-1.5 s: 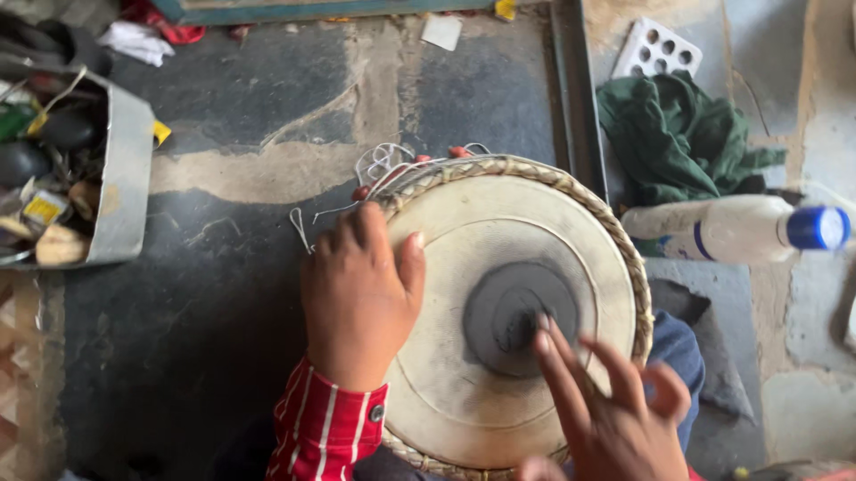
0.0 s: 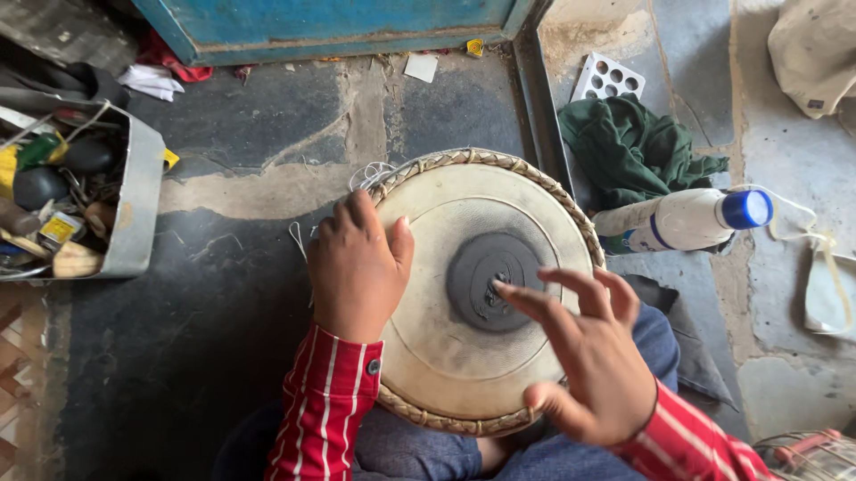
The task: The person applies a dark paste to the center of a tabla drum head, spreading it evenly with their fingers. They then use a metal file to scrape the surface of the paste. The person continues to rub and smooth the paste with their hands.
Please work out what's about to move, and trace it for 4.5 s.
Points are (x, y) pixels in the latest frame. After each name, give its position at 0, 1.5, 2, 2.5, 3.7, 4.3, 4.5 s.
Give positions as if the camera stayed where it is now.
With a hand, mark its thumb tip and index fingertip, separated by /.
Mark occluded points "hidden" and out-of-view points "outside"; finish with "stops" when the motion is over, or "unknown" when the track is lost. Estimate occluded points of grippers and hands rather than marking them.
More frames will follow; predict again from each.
tabla drum with cream head and black center: (468, 291) (481, 294) stops
left hand: (403, 220)/(363, 206) (432, 227)/(411, 172) (425, 233)/(408, 176) (422, 230)/(404, 175) (407, 237)/(396, 183) stops
right hand: (524, 397)/(511, 291) (497, 396)/(499, 278) (473, 383)/(507, 272) (464, 386)/(494, 278) (445, 390)/(493, 281) (449, 376)/(484, 279) (445, 389)/(490, 281)

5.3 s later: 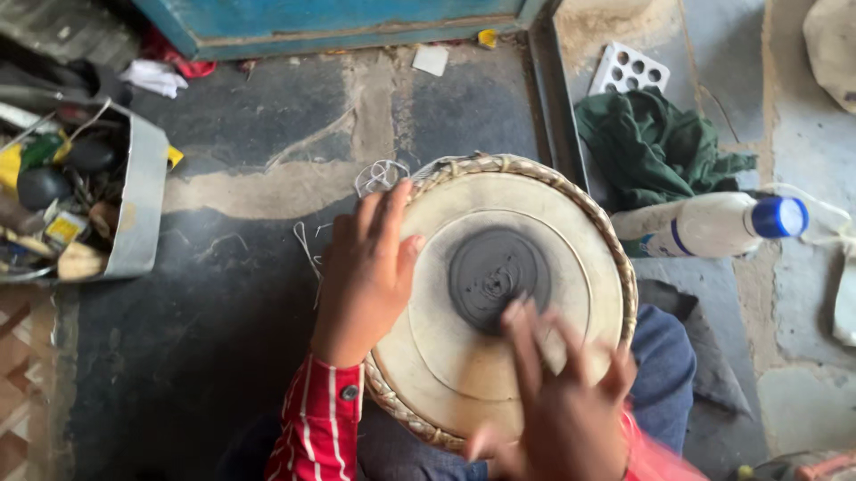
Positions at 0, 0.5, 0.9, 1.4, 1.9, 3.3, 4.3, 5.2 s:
left hand: (421, 238)/(404, 180) (415, 244)/(400, 184) (421, 240)/(404, 183) (416, 244)/(402, 184) (416, 243)/(400, 186) (420, 241)/(401, 181) (403, 244)/(390, 182) (394, 246)/(374, 191)
right hand: (447, 411)/(506, 287) (450, 380)/(499, 272) (452, 410)/(499, 287) (454, 388)/(505, 277) (450, 394)/(497, 281) (456, 385)/(491, 277) (436, 399)/(495, 284) (523, 399)/(572, 328)

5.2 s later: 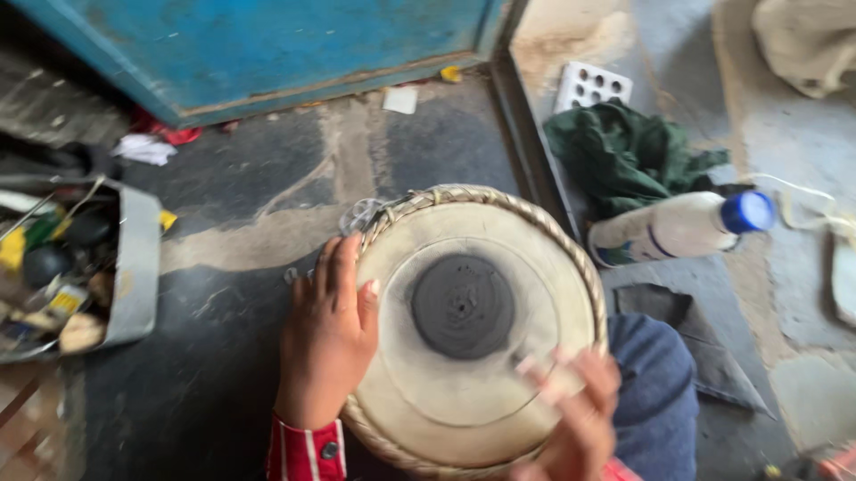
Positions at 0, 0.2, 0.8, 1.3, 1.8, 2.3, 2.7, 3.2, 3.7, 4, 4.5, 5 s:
tabla drum with cream head and black center: (468, 330) (473, 314) (483, 331) (485, 336) (485, 333) (490, 326) (488, 332) (495, 329) (492, 336) (487, 333) (491, 327) (491, 324)
left hand: (377, 287)/(352, 236) (358, 337)/(333, 347) (393, 275)/(373, 242) (391, 274)/(370, 241) (394, 270)/(375, 238) (398, 268)/(379, 242) (394, 275)/(374, 246) (402, 275)/(380, 247) (396, 278)/(375, 246) (394, 279)/(374, 246) (400, 270)/(377, 237) (403, 265)/(378, 235)
right hand: (516, 429)/(557, 351) (577, 302)/(618, 238) (485, 445)/(489, 342) (485, 437)/(486, 352) (470, 415)/(489, 328) (456, 438)/(467, 333) (452, 431)/(471, 332) (474, 429)/(471, 358) (465, 445)/(487, 335) (446, 454)/(469, 333) outside/(471, 343) (447, 457)/(466, 326)

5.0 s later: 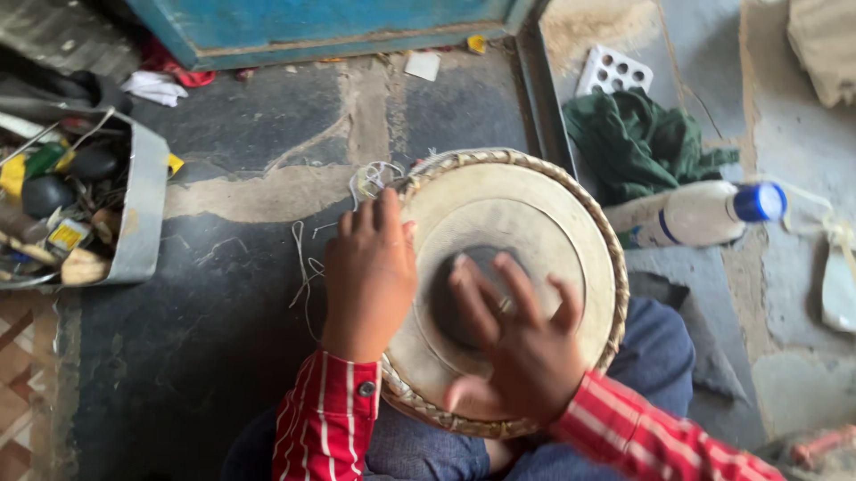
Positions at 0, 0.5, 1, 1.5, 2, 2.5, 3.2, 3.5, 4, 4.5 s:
tabla drum with cream head and black center: (496, 291) (494, 291) (493, 292) (464, 286) (467, 290) (472, 292) stops
left hand: (414, 226)/(391, 193) (413, 223)/(392, 190) (405, 226)/(392, 177) (404, 240)/(354, 181) (397, 255)/(335, 230) (425, 238)/(390, 183) (418, 231)/(395, 179) stops
right hand: (444, 413)/(473, 289) (454, 403)/(496, 281) (466, 426)/(521, 320) (558, 317)/(574, 267) (550, 323)/(581, 277) (537, 328)/(537, 261) (519, 309)/(455, 281) (540, 316)/(479, 290) (534, 395)/(500, 310) (553, 424)/(470, 354)

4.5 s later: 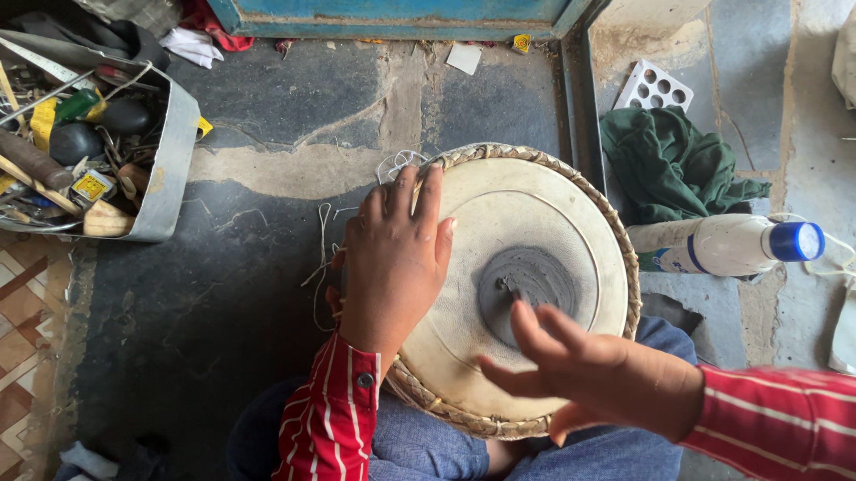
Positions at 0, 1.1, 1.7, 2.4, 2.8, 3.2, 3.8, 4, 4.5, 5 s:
right hand: (557, 436)/(484, 355) (576, 380)/(563, 291) (518, 429)/(535, 289) (493, 419)/(527, 294) (484, 439)/(516, 309) (489, 399)/(507, 303) (481, 420)/(507, 304) (490, 414)/(538, 296) (481, 402)/(502, 301) (475, 410)/(533, 292)

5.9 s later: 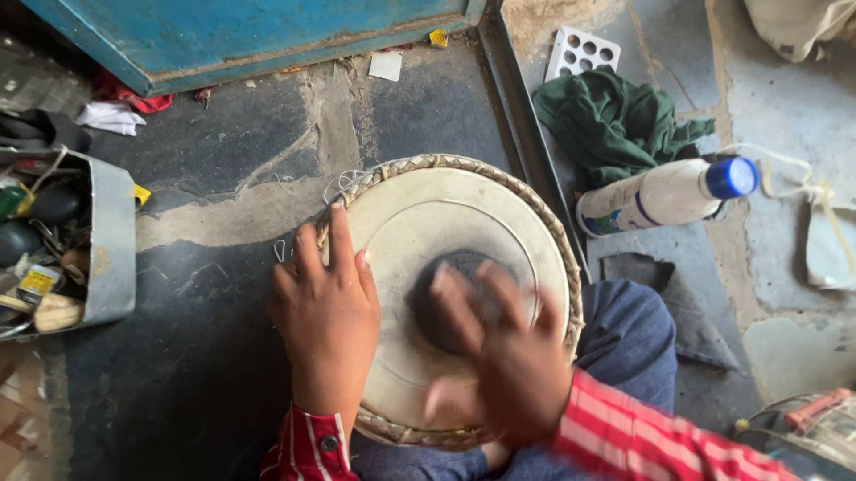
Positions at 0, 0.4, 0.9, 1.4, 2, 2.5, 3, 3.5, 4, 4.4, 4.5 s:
tabla drum with cream head and black center: (447, 299) (446, 297) (459, 291) (468, 302) (466, 302) (466, 299) (467, 298) (466, 301) (466, 299) (458, 298) (456, 300)
left hand: (364, 259)/(336, 211) (370, 260)/(338, 210) (385, 227)/(350, 190) (385, 243)/(350, 213) (383, 241)/(349, 210) (383, 244)/(348, 213) (380, 246)/(347, 216) (382, 246)/(343, 217) (382, 243)/(348, 224) (370, 240)/(336, 201) (369, 237)/(338, 198)
right hand: (429, 413)/(457, 296) (472, 426)/(503, 328) (530, 372)/(513, 279) (471, 403)/(501, 275) (452, 388)/(484, 274) (470, 345)/(496, 267) (452, 385)/(480, 279) (454, 373)/(495, 260) (443, 402)/(488, 283) (435, 409)/(482, 296) (426, 405)/(466, 294)

